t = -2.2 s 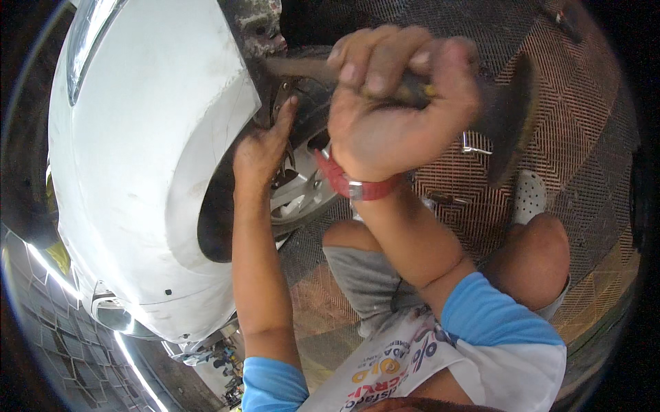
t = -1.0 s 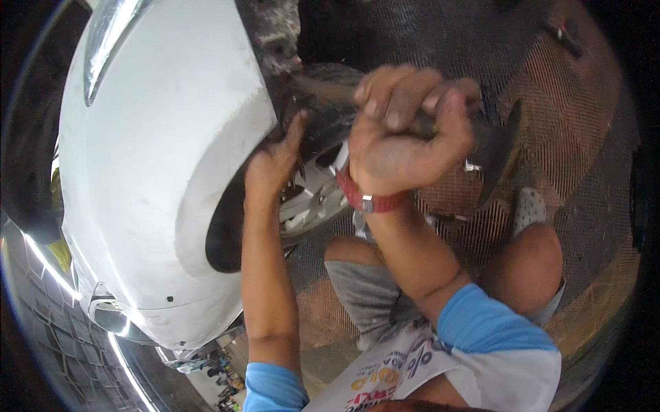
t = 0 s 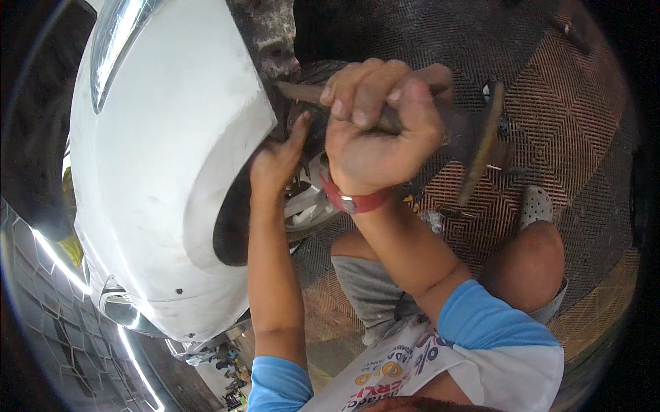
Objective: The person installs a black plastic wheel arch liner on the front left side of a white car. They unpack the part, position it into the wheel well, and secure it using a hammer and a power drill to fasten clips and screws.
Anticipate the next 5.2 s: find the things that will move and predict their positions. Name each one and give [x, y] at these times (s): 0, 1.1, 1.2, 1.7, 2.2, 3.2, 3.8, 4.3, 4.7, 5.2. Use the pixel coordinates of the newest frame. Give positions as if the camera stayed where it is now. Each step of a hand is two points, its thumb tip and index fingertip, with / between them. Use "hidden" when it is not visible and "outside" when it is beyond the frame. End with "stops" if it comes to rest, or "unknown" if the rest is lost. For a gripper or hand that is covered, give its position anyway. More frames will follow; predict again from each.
hammer with dark metal head: [397, 118] [384, 107] [402, 134] [462, 145] [396, 115] [449, 166] [451, 187] [451, 204] stops
metal locking pliers: [298, 122] [295, 125] [297, 133] [297, 121] [302, 118] [322, 162] [350, 125] [367, 75] [376, 93] [387, 117]
left hand: [306, 118]/[286, 109] [310, 127]/[296, 115] [310, 122]/[295, 110] [308, 121]/[290, 111] [311, 116]/[293, 106] [334, 164]/[309, 155] [339, 145]/[323, 137] [214, 167]/[237, 136] [311, 133]/[312, 140] [395, 165]/[378, 156]
right hand: [454, 103]/[417, 108] [393, 90]/[380, 97] [433, 106]/[415, 112] [521, 153]/[493, 150] [414, 74]/[387, 85] [449, 175]/[457, 164] [362, 175]/[360, 160] [379, 106]/[393, 88] [385, 124]/[396, 119] [418, 140]/[415, 121]

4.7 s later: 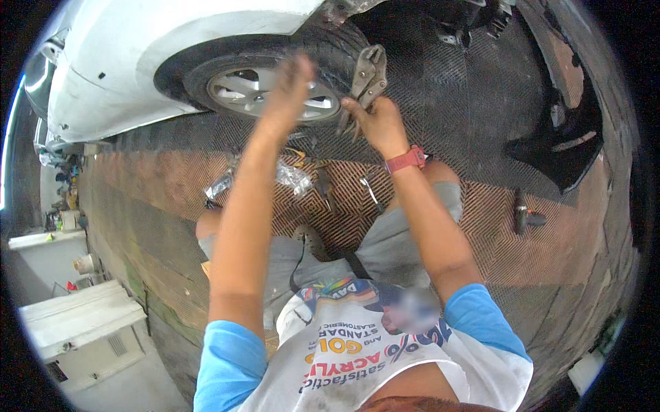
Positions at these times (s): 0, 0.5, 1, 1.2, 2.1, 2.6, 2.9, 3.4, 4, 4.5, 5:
metal locking pliers: [365, 84] [348, 98] [353, 71] [348, 58] [361, 31] [357, 25] [356, 24] [387, 120] [348, 185] stops
left hand: [307, 60]/[300, 62] [324, 128]/[321, 113] [329, 129]/[314, 105] [258, 41]/[282, 35] [254, 19]/[289, 8] [254, 18]/[291, 7] [254, 18]/[291, 6] [328, 26]/[325, 18] [268, 36]/[239, 14] [283, 49]/[265, 28] [273, 26]/[262, 13]
right hand: [347, 102]/[356, 107] [353, 131]/[364, 121] [353, 101]/[379, 71] [365, 83]/[374, 46] [379, 41]/[373, 11] [376, 36]/[365, 5] [381, 38]/[371, 8] [378, 119]/[398, 119] [347, 110]/[370, 111] [343, 30]/[326, 12] [353, 12]/[323, 13]

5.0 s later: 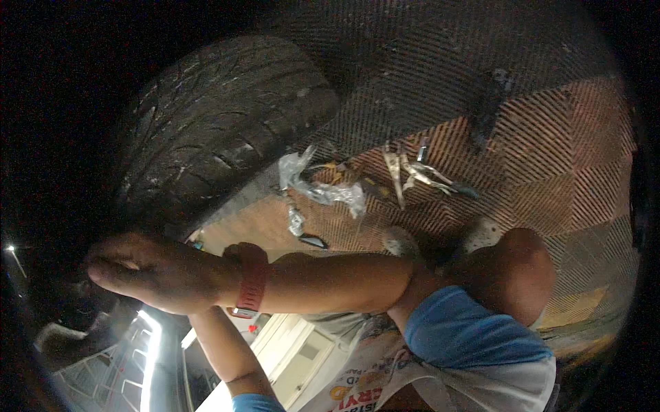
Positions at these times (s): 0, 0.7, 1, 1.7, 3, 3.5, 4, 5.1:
left hand: [134, 241]/[118, 253] [145, 210]/[128, 203] [140, 233]/[130, 197] [124, 255]/[83, 203] [144, 256]/[95, 202] [140, 279]/[96, 196] [112, 284]/[103, 241] [105, 277]/[98, 248]
right hand: [95, 273]/[109, 279] [74, 240]/[80, 248] [21, 217]/[48, 201] [16, 188]/[57, 178] unknown

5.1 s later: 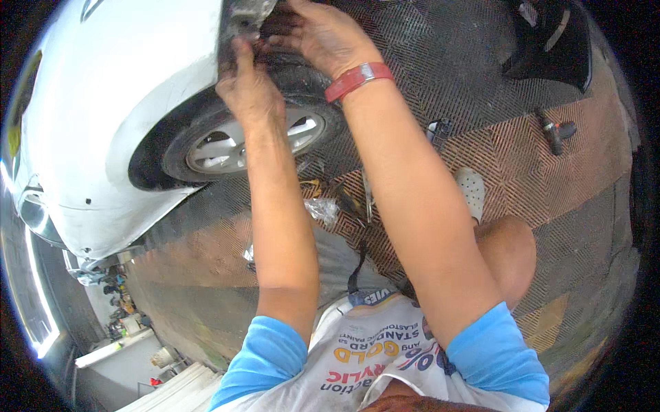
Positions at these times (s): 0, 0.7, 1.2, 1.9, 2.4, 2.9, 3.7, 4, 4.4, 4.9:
long black plastic bracket: [438, 134] [438, 134] [438, 134] [438, 134] [438, 134] [437, 131] [324, 108] [299, 99] [287, 21] [266, 6]
left hand: [240, 39]/[242, 34] [225, 37]/[229, 41] [235, 32]/[236, 34] [292, 159]/[269, 135] [238, 245]/[223, 241] [267, 233]/[247, 225] [329, 127]/[310, 108] [298, 110]/[295, 101] [264, 72]/[261, 62] [262, 65]/[257, 63]
right hand: outside/[271, 1] outside outside [409, 177]/[425, 156] [357, 218]/[359, 213] [421, 144]/[442, 140] [347, 117]/[329, 73] [359, 104]/[347, 59] outside outside

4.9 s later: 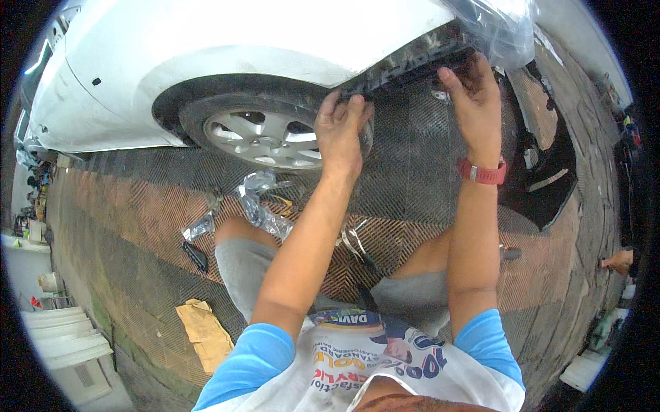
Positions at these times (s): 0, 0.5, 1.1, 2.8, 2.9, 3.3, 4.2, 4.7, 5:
long black plastic bracket: [404, 68] [409, 153] [420, 105] [398, 61] [398, 61] [391, 68] [378, 65] [370, 53] [368, 35]
left hand: [357, 98]/[344, 89] [365, 86]/[365, 82] [344, 107]/[336, 91] [360, 87]/[346, 75] [361, 87]/[347, 73] [359, 86]/[346, 73] [347, 80]/[332, 75] [322, 81]/[308, 77] [320, 73]/[309, 69]
right hand: [442, 72]/[453, 53] [427, 146]/[429, 120] [453, 104]/[457, 81] [384, 71]/[427, 59] [384, 70]/[429, 58] [384, 73]/[426, 61] [374, 76]/[417, 60] [351, 85]/[401, 65] [350, 84]/[404, 65]

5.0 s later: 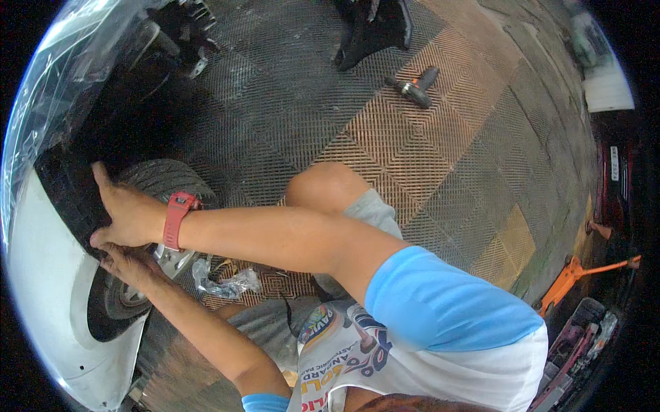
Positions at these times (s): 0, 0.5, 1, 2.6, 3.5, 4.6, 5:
long black plastic bracket: [72, 196] [74, 194] [91, 176] [104, 202] [101, 211] [93, 198] [82, 197]
large black plastic bumper panel: [373, 26] [373, 26] [356, 1] [151, 167] [149, 197] [273, 44] [270, 40]
left hand: [100, 238]/[101, 230] [99, 237]/[104, 230] [108, 219]/[110, 222] [110, 215]/[103, 210] [108, 217]/[96, 215] [108, 225]/[101, 223] [103, 229]/[100, 227]
right hand: [101, 244]/[106, 159] [107, 244]/[109, 163] outside [146, 215]/[114, 193] [139, 220]/[111, 193] [269, 42]/[262, 27] [78, 168]/[89, 141]

